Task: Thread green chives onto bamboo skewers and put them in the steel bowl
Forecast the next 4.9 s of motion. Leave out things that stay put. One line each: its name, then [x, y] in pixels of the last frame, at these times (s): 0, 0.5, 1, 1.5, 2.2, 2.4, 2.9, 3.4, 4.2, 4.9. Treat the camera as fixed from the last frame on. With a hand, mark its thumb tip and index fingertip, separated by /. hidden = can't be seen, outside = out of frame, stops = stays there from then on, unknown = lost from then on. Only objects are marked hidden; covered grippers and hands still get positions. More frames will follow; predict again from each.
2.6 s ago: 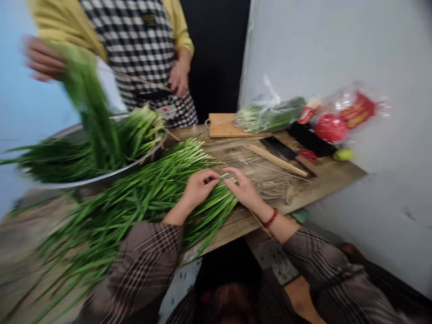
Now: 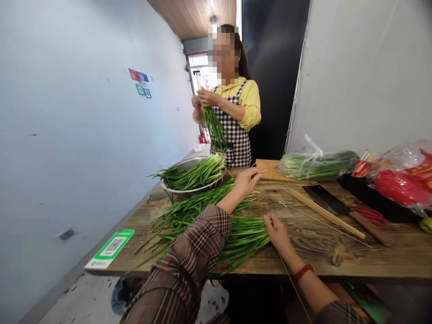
bunch of chives on a bamboo skewer: [243, 236] [249, 237] [251, 236] [254, 240] [253, 237] [253, 238] [253, 239] [249, 223] [246, 225] [247, 232]
left hand: [261, 176]/[262, 179] [256, 205]/[259, 206] [261, 213]/[263, 213] [261, 213]/[264, 215] [261, 214]/[264, 215] [261, 214]/[264, 216] [263, 216]/[266, 220] [255, 204]/[252, 212] [253, 202]/[246, 211] [256, 209]/[256, 216]
right hand: [265, 217]/[264, 223] [267, 216]/[264, 219] [267, 216]/[263, 216] [268, 217]/[264, 216] [269, 217]/[264, 217] [269, 217]/[267, 212] [269, 217]/[268, 216] [271, 215]/[269, 211] [267, 218]/[267, 225] [260, 213]/[260, 206]

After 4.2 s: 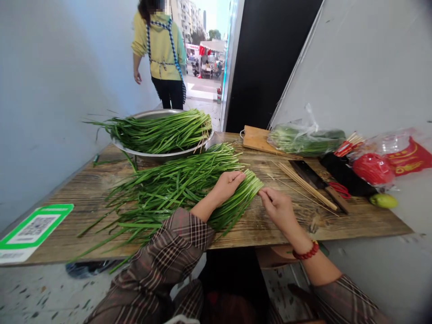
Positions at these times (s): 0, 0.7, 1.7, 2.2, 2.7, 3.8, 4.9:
bunch of chives on a bamboo skewer: [236, 200] [236, 205] [251, 167] [255, 159] [257, 163] [221, 114] [172, 122]
left hand: [248, 175]/[238, 185] [249, 182]/[247, 189] [281, 189]/[279, 140] [276, 164]/[285, 144] [304, 167]/[297, 145] [256, 122]/[250, 110] [182, 130]/[174, 112]
right hand: [261, 193]/[258, 199] [254, 187]/[252, 179] [311, 145]/[300, 151] [348, 134]/[325, 143] [290, 169]/[283, 143] [237, 179]/[238, 167] [243, 177]/[239, 170]

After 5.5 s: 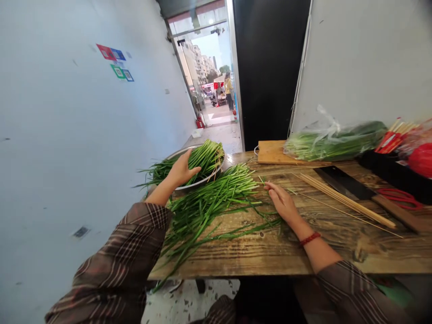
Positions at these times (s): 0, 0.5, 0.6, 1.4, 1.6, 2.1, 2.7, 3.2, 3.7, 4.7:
single bamboo skewer: [348, 214] [348, 214] [348, 214] [333, 210] [328, 209] [317, 206] hidden hidden hidden [285, 233]
left hand: [201, 169]/[194, 149] [253, 203]/[253, 187] [260, 204]/[262, 191] [261, 207]/[266, 204] [256, 209]/[263, 207] [237, 189]/[240, 184] [250, 193]/[250, 195] [253, 197]/[255, 199] [247, 191]/[251, 190] [249, 193]/[252, 193]
right hand: [271, 191]/[265, 184] [305, 201]/[300, 193] [323, 200]/[316, 192] [294, 184]/[293, 184] [267, 192]/[270, 188] [276, 182]/[276, 176] [272, 182]/[266, 179] [284, 177]/[277, 173] unknown

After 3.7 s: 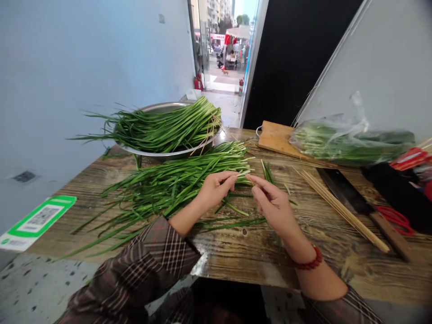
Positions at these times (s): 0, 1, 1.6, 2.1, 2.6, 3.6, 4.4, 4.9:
single bamboo skewer: hidden [276, 240] [274, 236] [277, 237] [329, 238] [332, 274] [286, 238] [286, 235]
small bunch of green chives: [219, 180] [221, 185] [222, 185] [226, 194] [265, 172] [226, 225] [222, 228] [222, 227]
left hand: [238, 178]/[242, 178] [240, 182]/[244, 183] [238, 184]/[241, 185] [246, 192]/[249, 192] [233, 190]/[238, 176] [243, 181]/[245, 178] stops

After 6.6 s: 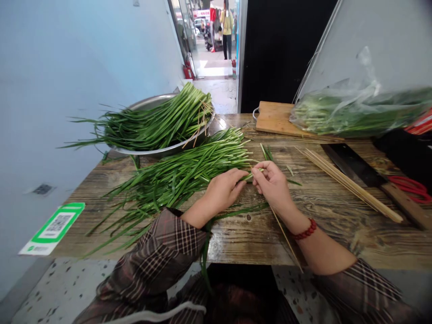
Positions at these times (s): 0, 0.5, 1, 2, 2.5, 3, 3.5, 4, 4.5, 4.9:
single bamboo skewer: [277, 221] [266, 225] [273, 223] [277, 218] [277, 220] [276, 220] [277, 221] [276, 223] stops
small bunch of green chives: [216, 212] [208, 220] [214, 194] [221, 192] [222, 192] [222, 192] [222, 193] [220, 196] [222, 193] [223, 191]
left hand: [246, 183]/[251, 177] [241, 183]/[244, 180] [228, 163]/[231, 155] [240, 172]/[241, 170] [239, 169]/[244, 168] [239, 169]/[243, 169] [240, 171]/[243, 172] [243, 177]/[247, 180] [231, 166]/[236, 167] [245, 163]/[251, 161]
right hand: [253, 168]/[255, 169] [247, 171]/[248, 177] [245, 174]/[246, 178] [249, 169]/[246, 172] [249, 171]/[244, 172] [248, 173]/[243, 172] [248, 172]/[245, 172] [248, 172]/[251, 172] unknown

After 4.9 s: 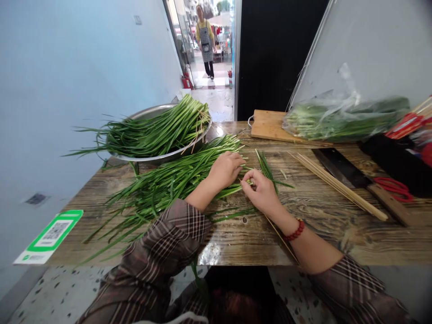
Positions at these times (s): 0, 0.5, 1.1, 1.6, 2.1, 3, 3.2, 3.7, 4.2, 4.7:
single bamboo skewer: [273, 225] [276, 228] [275, 223] [274, 223] [274, 224] [274, 224] [274, 224] [270, 222] [260, 208] [272, 222]
small bunch of green chives: [220, 195] [221, 193] [221, 195] [222, 195] [223, 195] [223, 195] [223, 195] [217, 199] [209, 195] [215, 198]
left hand: [241, 168]/[246, 166] [236, 164]/[238, 165] [232, 175]/[237, 175] [233, 176]/[237, 175] [233, 176]/[237, 178] [234, 178]/[239, 178] [234, 178]/[239, 178] [240, 182]/[242, 183] [233, 171]/[230, 181] [241, 178]/[237, 189]
right hand: [242, 183]/[245, 184] [243, 179]/[241, 177] [244, 178]/[240, 177] [243, 178]/[241, 177] [243, 178]/[240, 178] [242, 179]/[241, 179] [242, 178]/[243, 173] [242, 177]/[243, 177] [242, 182]/[241, 187] [240, 180]/[243, 187]

